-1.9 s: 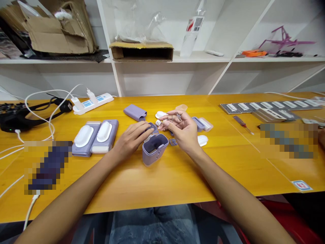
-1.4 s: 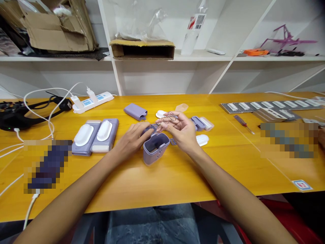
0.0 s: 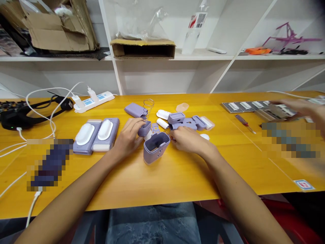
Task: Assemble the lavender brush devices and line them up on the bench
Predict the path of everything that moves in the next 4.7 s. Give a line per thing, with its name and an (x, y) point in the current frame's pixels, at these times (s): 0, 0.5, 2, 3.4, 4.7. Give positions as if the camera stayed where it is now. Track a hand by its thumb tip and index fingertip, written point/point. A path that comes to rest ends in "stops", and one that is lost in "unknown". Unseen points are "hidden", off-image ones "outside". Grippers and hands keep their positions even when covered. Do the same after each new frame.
lavender cup with attached coil spring: (145, 128) (144, 128) (145, 128) (149, 131) (196, 114)
small lavender plate with round recess: hidden hidden (173, 140) (178, 121) (202, 113)
left hand: (141, 132)/(147, 125) (142, 132)/(147, 125) (141, 133)/(148, 125) (146, 136)/(153, 129) (162, 152)/(168, 140)
right hand: (177, 140)/(176, 144) (170, 141)/(170, 145) (177, 142)/(175, 143) (170, 117)/(168, 113) (185, 106)/(186, 108)

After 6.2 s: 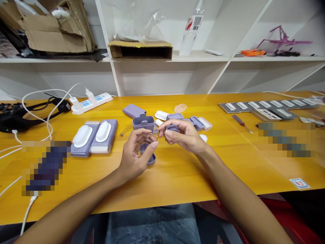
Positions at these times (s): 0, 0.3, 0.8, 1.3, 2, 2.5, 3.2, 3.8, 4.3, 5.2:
lavender cup with attached coil spring: (149, 153) (145, 149) (146, 151) (146, 150) (142, 160) (139, 163) (143, 148) (149, 144) (148, 144) (154, 142)
small lavender plate with round recess: (172, 129) (170, 134) (171, 135) (172, 134) (171, 134) (176, 127) (162, 130) (159, 133) (173, 133) (172, 134)
left hand: (156, 144)/(151, 134) (159, 148)/(156, 137) (161, 151)/(160, 139) (162, 151)/(158, 144) (159, 149)/(157, 138) (155, 143)/(155, 139) (155, 144)/(159, 139) (153, 143)/(157, 137) (153, 143)/(157, 137) (157, 142)/(158, 143)
right hand: (165, 134)/(160, 132) (157, 142)/(159, 136) (160, 141)/(163, 141) (163, 140)/(166, 140) (162, 141)/(165, 140) (172, 122)/(164, 120) (167, 132)/(161, 122) (162, 141)/(157, 126) (161, 131)/(158, 133) (160, 141)/(162, 142)

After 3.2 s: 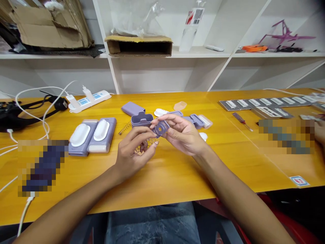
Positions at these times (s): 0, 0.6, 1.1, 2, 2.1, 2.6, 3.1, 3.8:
lavender cup with attached coil spring: (142, 147) (148, 143) (147, 143) (153, 141) (153, 141) (142, 156) (141, 149) (138, 146)
small lavender plate with round recess: (161, 128) (158, 132) (172, 131) (172, 133) (172, 132) (172, 130) (171, 132) (170, 134)
left hand: (154, 143)/(158, 138) (152, 142)/(156, 136) (152, 142)/(156, 136) (156, 140)/(157, 141) (155, 139)/(157, 144) (151, 140)/(157, 142) (156, 148)/(158, 143) (155, 141)/(153, 149)
right hand: (167, 131)/(160, 121) (162, 140)/(156, 124) (161, 129)/(157, 132) (159, 139)/(162, 141) (159, 138)/(162, 141) (159, 135)/(163, 138) (158, 136)/(162, 140) (156, 141)/(161, 144)

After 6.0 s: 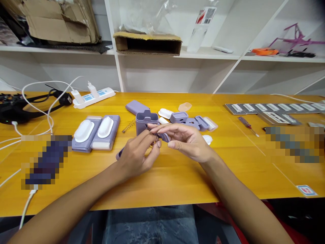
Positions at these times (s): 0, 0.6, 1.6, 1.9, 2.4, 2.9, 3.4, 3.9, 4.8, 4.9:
lavender cup with attached coil spring: (151, 145) (151, 143) (151, 142) (150, 141) (154, 139) stops
small lavender plate with round recess: (164, 137) (165, 132) (163, 136) (164, 133) (166, 134) (170, 134) stops
left hand: (157, 144)/(160, 146) (159, 143)/(160, 145) (158, 140)/(157, 144) (157, 139)/(156, 144) (156, 143)/(159, 145) (161, 145)/(164, 143) (160, 144)/(163, 142) (159, 144)/(161, 140) stops
right hand: (167, 146)/(160, 132) (170, 134)/(162, 124) (167, 142)/(157, 132) (168, 138)/(159, 127) (166, 134)/(161, 127) (169, 127)/(162, 129) (158, 139)/(161, 133) (162, 142)/(166, 142) (161, 139)/(162, 133) (161, 139)/(162, 134)

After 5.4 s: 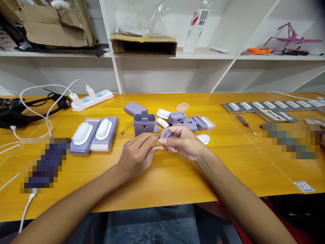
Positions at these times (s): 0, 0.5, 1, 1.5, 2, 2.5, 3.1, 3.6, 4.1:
lavender cup with attached coil spring: (156, 142) (155, 140) (149, 146) (142, 155) (149, 155) (144, 164) (172, 154) (169, 148) (167, 142)
small lavender plate with round recess: (167, 134) (167, 136) (170, 133) (169, 141) (159, 141) (143, 135) (143, 136) (145, 133) (149, 130)
left hand: (158, 145)/(161, 141) (156, 144)/(158, 140) (159, 146)/(161, 135) (161, 148)/(162, 142) (151, 138)/(151, 141) (138, 133)/(133, 141) (146, 131)/(139, 135) (145, 130)/(154, 132) (149, 133)/(158, 129)
right hand: (160, 143)/(164, 142) (162, 144)/(160, 144) (161, 139)/(165, 143) (161, 151)/(163, 152) (153, 157)/(156, 154) (160, 152)/(162, 144) (162, 148)/(160, 136) (156, 154)/(157, 142) (154, 151)/(155, 142)

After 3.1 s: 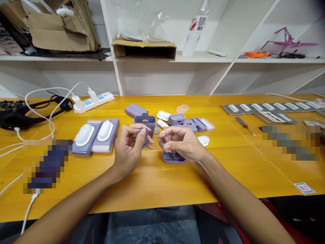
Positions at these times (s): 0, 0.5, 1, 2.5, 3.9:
lavender cup with attached coil spring: (172, 155) (169, 149) (167, 143) (165, 143) (171, 143)
small lavender plate with round recess: (144, 138) (146, 134) (150, 132) hidden (150, 142)
left hand: (147, 132)/(140, 136) (146, 131)/(154, 134) (149, 134)/(158, 131) (155, 141)/(155, 145) (155, 137)/(159, 129)
right hand: (163, 149)/(160, 137) (157, 155)/(157, 143) (154, 152)/(155, 143) (158, 146)/(155, 145) (163, 144)/(159, 142)

